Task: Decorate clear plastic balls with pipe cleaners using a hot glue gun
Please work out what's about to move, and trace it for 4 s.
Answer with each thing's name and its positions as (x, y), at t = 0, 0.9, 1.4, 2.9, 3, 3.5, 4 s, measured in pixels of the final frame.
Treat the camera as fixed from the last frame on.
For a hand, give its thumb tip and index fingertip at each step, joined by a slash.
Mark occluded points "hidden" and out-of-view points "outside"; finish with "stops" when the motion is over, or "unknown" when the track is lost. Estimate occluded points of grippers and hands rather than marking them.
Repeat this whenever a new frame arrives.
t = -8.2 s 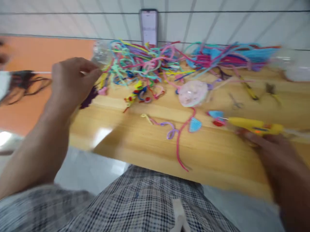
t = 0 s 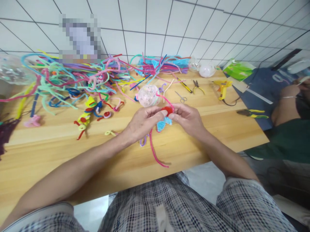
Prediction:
blue pipe cleaner triangle with pink tip: (168, 121) (164, 125) (164, 126) (167, 142) (170, 144) (168, 123) (169, 129)
red pipe cleaner coil: (167, 111) (161, 115) (162, 121) (161, 132) (162, 139) (158, 124) (164, 127)
short bright pink pipe cleaner: (166, 100) (163, 107) (161, 110) (163, 119) (163, 119) (199, 100) (164, 121)
left hand: (168, 113)/(164, 118) (169, 119)/(162, 115) (170, 123)/(163, 121) (167, 135)/(159, 139) (170, 136)/(158, 142) (167, 117)/(158, 129) (172, 122)/(160, 130)
right hand: (166, 116)/(165, 110) (164, 121)/(166, 116) (160, 116)/(166, 120) (163, 132)/(170, 136) (164, 132)/(172, 137) (183, 110)/(188, 119) (169, 118)/(168, 124)

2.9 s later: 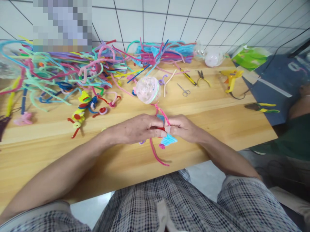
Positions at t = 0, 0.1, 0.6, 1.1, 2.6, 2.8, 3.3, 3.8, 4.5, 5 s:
blue pipe cleaner triangle with pink tip: (168, 140) (171, 143) (169, 120) (169, 127) hidden hidden (191, 77) stops
red pipe cleaner coil: (161, 130) (162, 138) (158, 122) (164, 124) (140, 92) (142, 93) (146, 100) (145, 98) (134, 86) (153, 92)
short bright pink pipe cleaner: (164, 115) (164, 116) (205, 94) (164, 119) hidden hidden hidden hidden hidden hidden
left hand: (168, 134)/(160, 138) (171, 135)/(158, 141) (168, 114)/(157, 127) (173, 120)/(160, 128) (144, 81)/(139, 90) (146, 83)/(143, 89) (151, 90)/(148, 95) (149, 87)/(146, 94) (133, 75)/(133, 82) (143, 88)/(143, 86)
right hand: (164, 130)/(172, 134) (165, 131)/(174, 135) (187, 106)/(192, 115) (170, 115)/(169, 121) (207, 54)/(201, 62) (177, 74)/(177, 68) (163, 78)/(160, 79) (166, 70)/(163, 67) (179, 49)/(186, 33) (145, 98)/(147, 96)

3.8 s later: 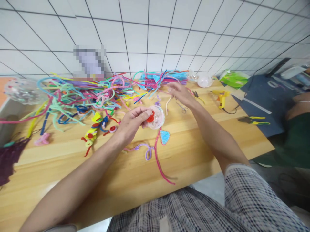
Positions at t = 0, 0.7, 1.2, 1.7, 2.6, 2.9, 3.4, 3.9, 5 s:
red pipe cleaner coil: (151, 117) (142, 108) (158, 111) (169, 86) stops
long pink pipe cleaner with blue triangle: (156, 146) (156, 146) (156, 146) (156, 146) (170, 104) (173, 92) stops
looped purple pipe cleaner: (147, 151) (147, 151) (147, 151) (147, 151) (149, 153) (151, 155) (121, 60) hidden hidden
yellow and red pipe cleaner figure: (93, 130) (93, 130) (93, 130) (93, 130) (93, 130) (93, 130) (93, 130) (93, 130) (91, 138)
left hand: (156, 111)/(152, 115) (142, 101)/(141, 106) (150, 111)/(150, 109) (143, 104)/(139, 104) (151, 157)/(140, 148) (150, 158)/(145, 160) (123, 73)/(120, 55) (115, 98)/(118, 97) (106, 118)/(107, 118)
right hand: (166, 92)/(163, 90) (176, 77)/(180, 66) (152, 118)/(153, 116) (170, 110)/(172, 109) unknown

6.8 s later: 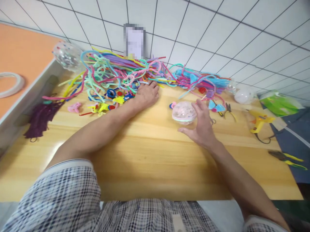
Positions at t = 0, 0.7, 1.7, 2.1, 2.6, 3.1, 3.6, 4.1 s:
clear plastic ball with pastel bands: (185, 114) (202, 125) (190, 126) (186, 128) (187, 123) (182, 121) (182, 125) (183, 124)
left hand: (157, 93)/(158, 91) (171, 107)/(171, 106) (189, 140)/(183, 108) (180, 147)/(179, 108) (187, 140)/(180, 108) (182, 139)/(180, 109) (183, 144)/(179, 110) (182, 140)/(179, 111)
right hand: (175, 128)/(190, 104) (193, 133)/(211, 115) (199, 145)/(205, 114) (182, 143)/(195, 113) (194, 133)/(197, 113) (190, 126)/(188, 116) (189, 133)/(189, 116) (183, 139)/(189, 116)

